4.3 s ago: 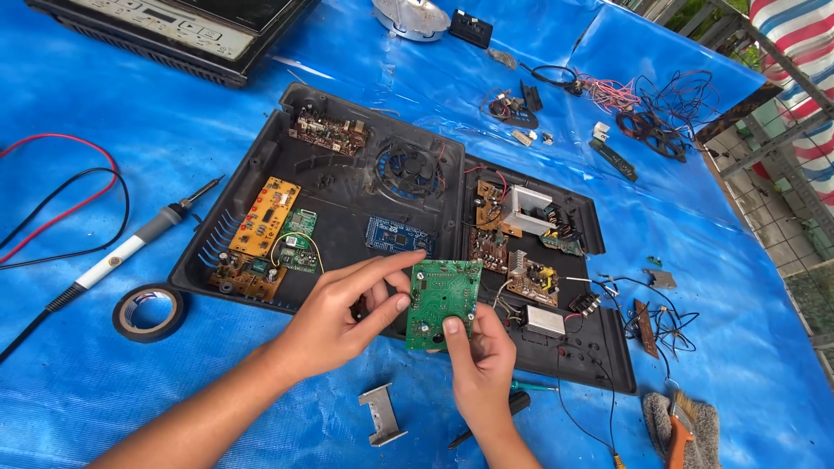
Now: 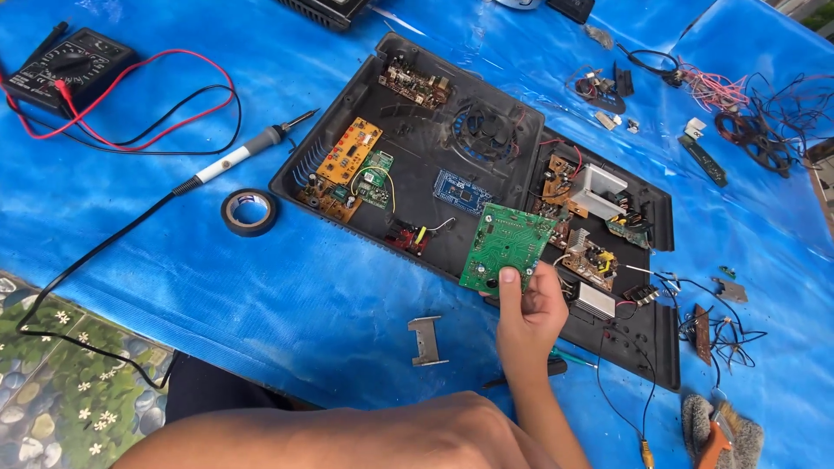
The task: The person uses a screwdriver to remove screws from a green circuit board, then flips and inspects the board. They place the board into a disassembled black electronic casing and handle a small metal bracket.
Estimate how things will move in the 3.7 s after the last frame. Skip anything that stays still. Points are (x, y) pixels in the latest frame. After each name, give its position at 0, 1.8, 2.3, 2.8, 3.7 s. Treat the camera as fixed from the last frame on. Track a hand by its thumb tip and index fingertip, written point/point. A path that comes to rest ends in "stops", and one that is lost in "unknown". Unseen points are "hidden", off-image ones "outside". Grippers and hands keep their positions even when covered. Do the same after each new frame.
right hand: (519, 282)/(516, 274) (509, 277)/(509, 269) (509, 271)/(505, 256) (509, 271)/(506, 254) (508, 271)/(505, 263)

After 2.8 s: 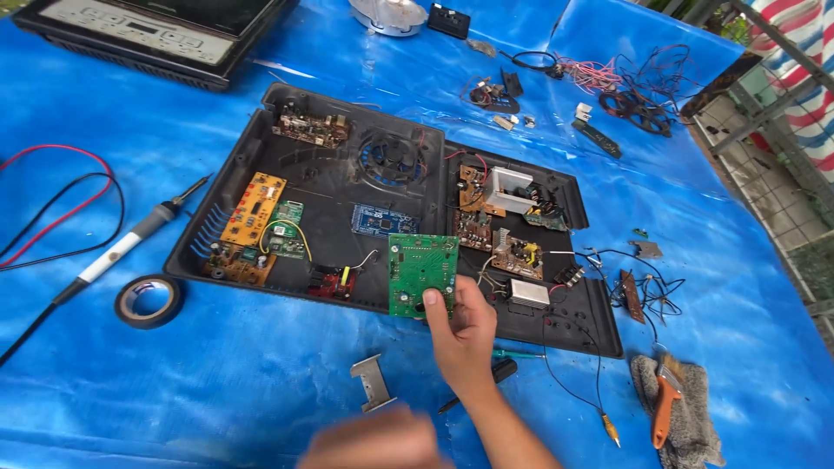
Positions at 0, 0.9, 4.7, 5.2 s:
left hand: (428, 441)/outside (228, 294)/(327, 354) outside/(187, 458) (364, 303)/(370, 210)

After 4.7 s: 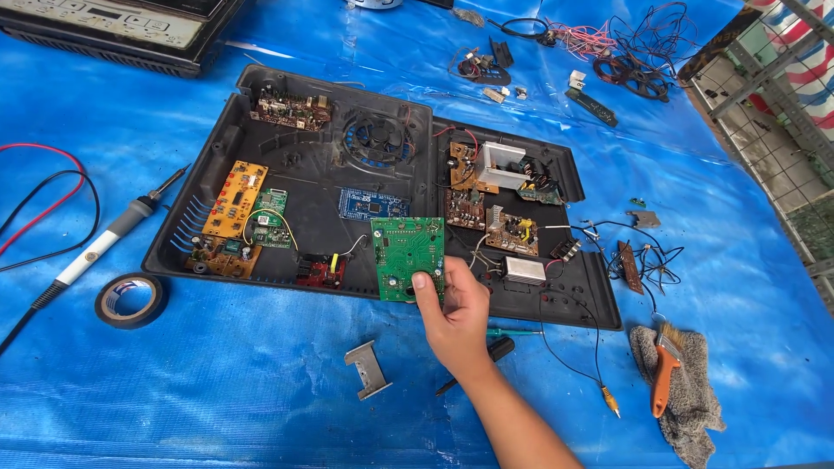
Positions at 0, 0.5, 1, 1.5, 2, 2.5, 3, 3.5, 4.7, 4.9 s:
green square circuit board: (408, 258) (407, 258) (411, 264) (397, 264) (389, 266) (394, 275) (394, 276) (396, 277) (389, 284) (388, 284)
left hand: (206, 463)/(194, 447) (346, 286)/(347, 189) (397, 281)/(380, 212) (383, 262)/(375, 230) (377, 258)/(378, 236) (385, 267)/(388, 246) (385, 267)/(391, 249) (390, 270)/(395, 250) (393, 281)/(393, 262) (394, 283)/(393, 263)
right hand: (420, 275)/(414, 267) (417, 279)/(418, 268) (418, 288)/(422, 264) (405, 284)/(402, 269) (407, 278)/(417, 258) (418, 278)/(422, 269) (417, 278)/(422, 274) (417, 275)/(421, 273) (408, 284)/(409, 269) (408, 280)/(412, 266)

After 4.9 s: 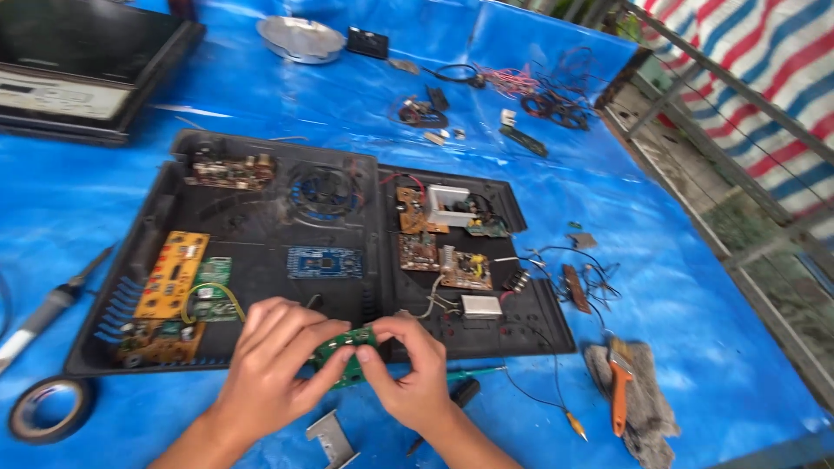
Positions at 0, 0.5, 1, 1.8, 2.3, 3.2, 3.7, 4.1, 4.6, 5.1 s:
green square circuit board: (344, 354) (350, 352) (362, 362) (353, 356) (347, 365) (356, 359) (364, 350) (363, 348) (369, 347) (363, 355)
left hand: (350, 353)/(347, 331) (352, 347)/(348, 329) (352, 351)/(350, 327) (349, 340)/(344, 328) (338, 341)/(333, 327) (344, 376)/(333, 353) (356, 394)/(356, 370) (353, 393)/(351, 378) (347, 391)/(346, 380) (337, 388)/(334, 380)
right hand: (364, 348)/(367, 330) (366, 347)/(370, 330) (369, 348)/(371, 330) (371, 352)/(370, 326) (362, 365)/(359, 341) (360, 366)/(364, 351) (389, 355)/(388, 343) (385, 356)/(391, 342) (388, 362)/(407, 344) (380, 363)/(398, 367)

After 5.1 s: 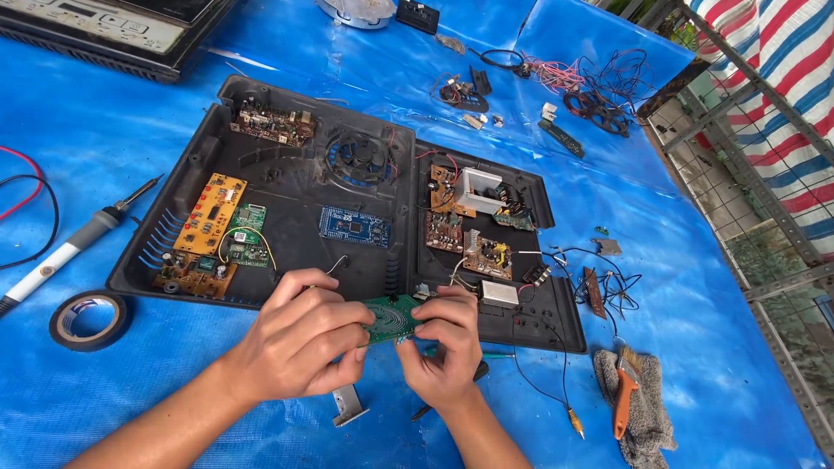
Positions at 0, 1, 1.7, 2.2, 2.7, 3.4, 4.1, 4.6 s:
green square circuit board: (390, 318) (382, 315) (379, 304) (387, 289) (423, 308) (418, 328) (411, 326) (414, 301)
left hand: (365, 344)/(362, 335) (363, 330)/(364, 318) (350, 285)/(353, 267) (346, 299)/(343, 286) (395, 352)/(400, 359) (386, 320)/(380, 278) (380, 312)/(376, 300) (395, 331)/(378, 317)
right hand: (403, 329)/(420, 335) (397, 329)/(393, 317) (390, 323)/(386, 295) (441, 308)/(433, 265) (472, 317)/(429, 246) (459, 326)/(400, 278) (446, 328)/(394, 287) (422, 288)/(427, 266)

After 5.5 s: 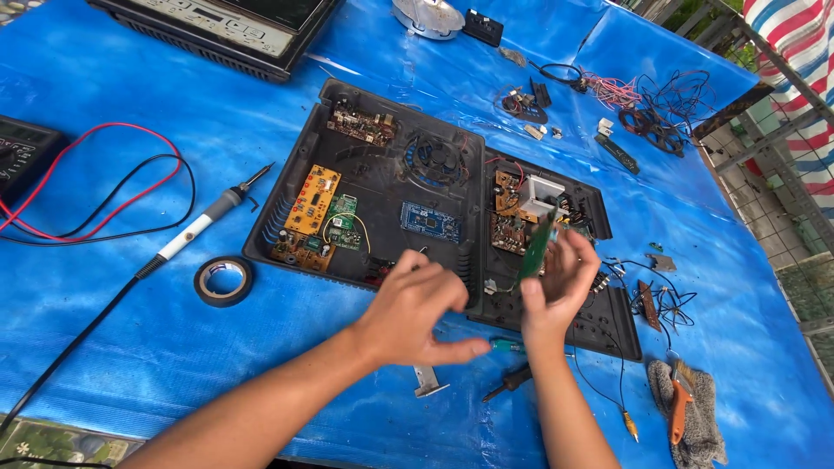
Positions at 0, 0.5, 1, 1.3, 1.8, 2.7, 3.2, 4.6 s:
green square circuit board: (537, 250) (400, 190) (378, 195) (379, 194) (378, 194) (381, 194) (378, 192) (413, 181)
left hand: (490, 350)/(457, 310) (487, 408)/(455, 364) (480, 400)/(446, 354) (480, 398)/(447, 352) (479, 392)/(445, 349) (478, 388)/(440, 347) (478, 389)/(439, 348) (433, 253)/(435, 251)
right hand: (520, 279)/(568, 235) (388, 228)/(407, 160) (365, 227)/(380, 171) (367, 225)/(380, 167) (367, 230)/(376, 161) (369, 219)/(374, 135) (370, 228)/(370, 153) (444, 375)/(450, 337)

